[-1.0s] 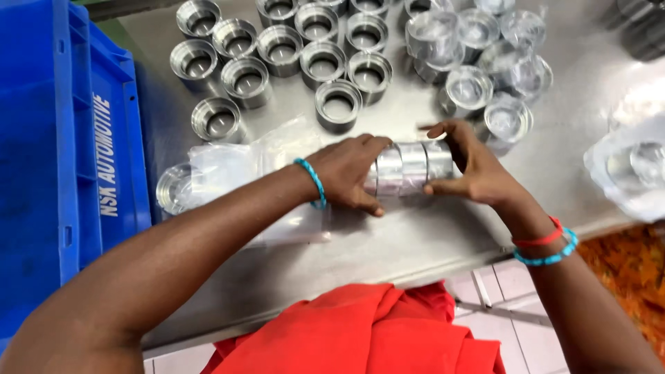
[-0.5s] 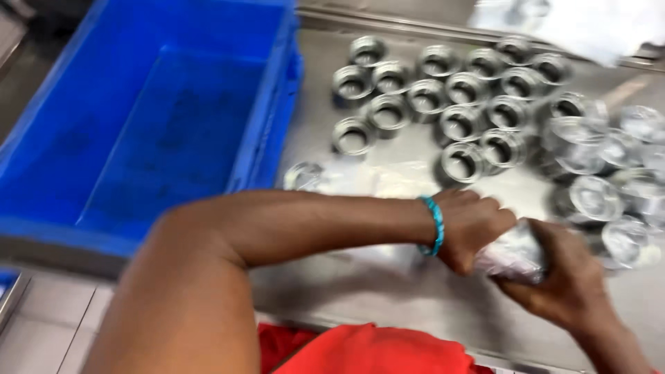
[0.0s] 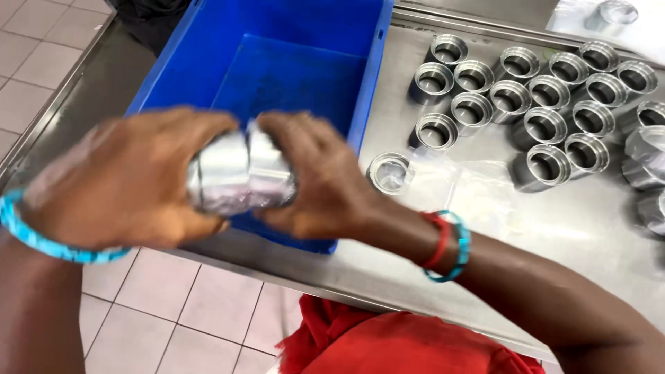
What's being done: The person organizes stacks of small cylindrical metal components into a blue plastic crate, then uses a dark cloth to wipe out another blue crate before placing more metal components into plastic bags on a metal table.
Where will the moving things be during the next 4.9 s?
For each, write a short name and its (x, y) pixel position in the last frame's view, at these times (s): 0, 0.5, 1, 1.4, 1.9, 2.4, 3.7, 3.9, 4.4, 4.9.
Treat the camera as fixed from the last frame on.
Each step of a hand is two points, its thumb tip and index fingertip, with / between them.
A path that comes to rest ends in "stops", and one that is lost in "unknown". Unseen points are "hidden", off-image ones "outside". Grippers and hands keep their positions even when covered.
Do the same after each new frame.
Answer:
stack of plastic-wrapped metal rings: (239, 171) (243, 190) (247, 212) (247, 170) stops
stack of plastic-wrapped metal rings: hidden hidden hidden hidden outside outside (606, 298) (600, 238) (210, 76) (239, 109)
left hand: (226, 219)/(240, 125) (236, 224)/(245, 166) (229, 204)/(253, 184) (308, 124)/(322, 68) (621, 194)/(651, 128) (607, 205)/(645, 177) (560, 291)/(586, 253) (546, 239)/(582, 190) (229, 122)/(239, 61) (245, 129)/(256, 94)
right hand: (267, 205)/(271, 119) (281, 220)/(269, 166) (355, 164)/(362, 130) (587, 214)/(642, 181) (644, 280)/outside (630, 280)/(651, 244) (581, 317)/(613, 257) (562, 274)/(612, 192) (266, 129)/(249, 50) (267, 133)/(268, 107)

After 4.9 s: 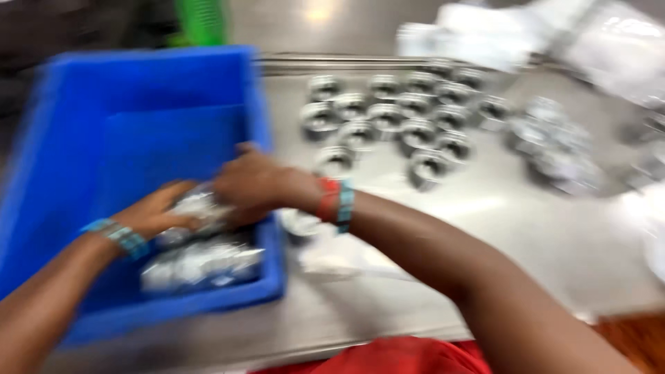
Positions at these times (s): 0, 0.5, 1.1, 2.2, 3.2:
stack of plastic-wrapped metal rings: (197, 213) (218, 212) stops
stack of plastic-wrapped metal rings: hidden hidden (599, 157) (504, 204) (513, 214)
left hand: (200, 224)/(200, 183) (172, 151)/(164, 127) (532, 154)/(555, 115) (514, 227)/(507, 181) (495, 246)/(499, 192)
right hand: (230, 224)/(223, 196) (522, 153)/(551, 109) (567, 172)/(610, 153) (512, 212)/(511, 190) (528, 243)/(514, 187)

